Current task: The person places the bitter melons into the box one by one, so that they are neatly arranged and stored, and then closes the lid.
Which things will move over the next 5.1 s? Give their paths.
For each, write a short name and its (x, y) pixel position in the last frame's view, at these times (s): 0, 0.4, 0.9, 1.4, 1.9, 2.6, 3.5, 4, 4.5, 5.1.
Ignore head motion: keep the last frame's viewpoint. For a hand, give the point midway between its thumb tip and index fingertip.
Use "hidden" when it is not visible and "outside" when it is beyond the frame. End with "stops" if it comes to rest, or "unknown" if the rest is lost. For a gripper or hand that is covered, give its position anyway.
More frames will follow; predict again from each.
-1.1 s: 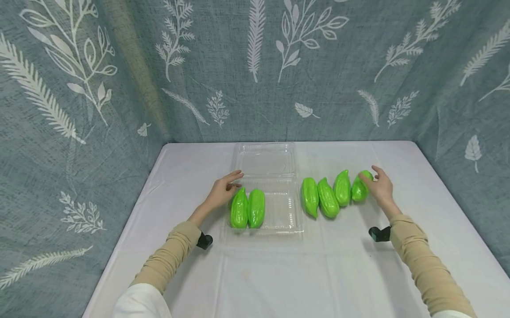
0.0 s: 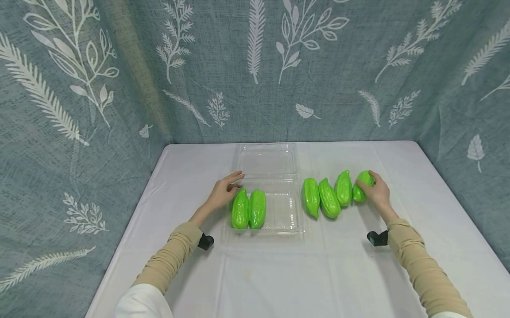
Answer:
green bitter melon: (362, 187) (362, 186) (362, 187) (366, 185) (369, 182) (374, 176) (356, 173) (343, 175) (327, 175) (311, 176)

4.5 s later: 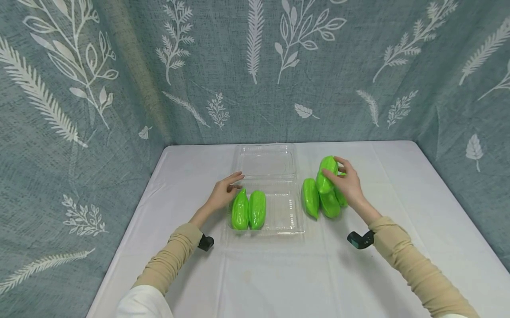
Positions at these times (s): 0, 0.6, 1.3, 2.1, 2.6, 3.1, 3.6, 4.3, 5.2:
green bitter melon: (327, 175) (310, 176) (296, 180) (284, 193) (280, 199) (277, 202) (277, 205) stops
right hand: (318, 163) (301, 164) (287, 168) (273, 181) (269, 186) (266, 189) (264, 192) stops

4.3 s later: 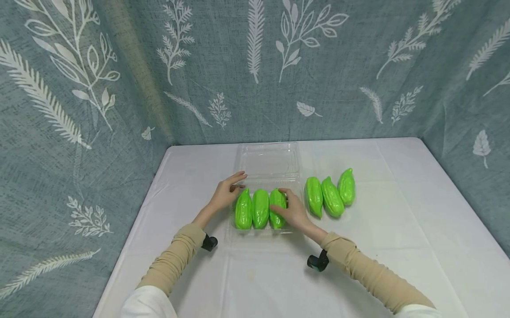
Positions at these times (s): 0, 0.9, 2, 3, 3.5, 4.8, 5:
right hand: (265, 196) (265, 195) (270, 189) (283, 181) (299, 175) (342, 167) (340, 169)

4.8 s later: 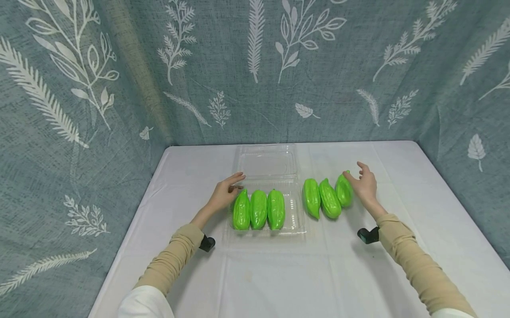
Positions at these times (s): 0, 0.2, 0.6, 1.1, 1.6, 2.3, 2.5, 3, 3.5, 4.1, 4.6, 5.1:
green bitter melon: (343, 190) (343, 190) (343, 189) (344, 189) (344, 189) (348, 184) (351, 181) (353, 174) (341, 174) (324, 176) (311, 181) (303, 187)
right hand: (340, 168) (337, 170) (329, 176) (329, 177) (329, 178) (335, 173) (338, 170) (339, 163) (328, 162) (312, 163) (297, 168) (289, 174)

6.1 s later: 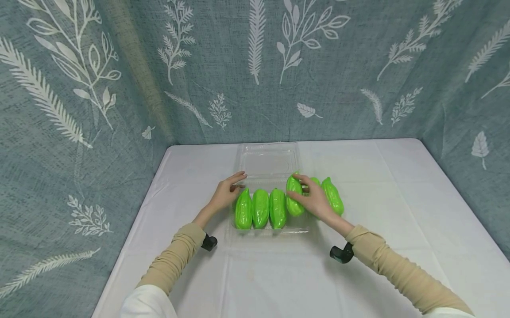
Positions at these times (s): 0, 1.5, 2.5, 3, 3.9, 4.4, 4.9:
green bitter melon: (295, 196) (288, 213) stops
right hand: (279, 182) (268, 202) (270, 200) (276, 195) (294, 186) (311, 181) (317, 185)

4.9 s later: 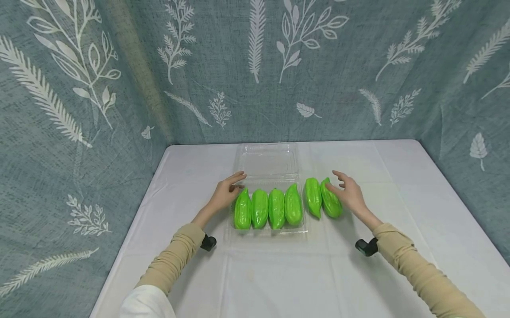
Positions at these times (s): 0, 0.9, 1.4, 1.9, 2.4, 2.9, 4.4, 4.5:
green bitter melon: (331, 199) (330, 198) (330, 198) (330, 198) (332, 193) (336, 184) (315, 172) (312, 173)
right hand: (318, 177) (314, 186) (314, 185) (315, 186) (319, 180) (325, 171) (303, 159) (300, 160)

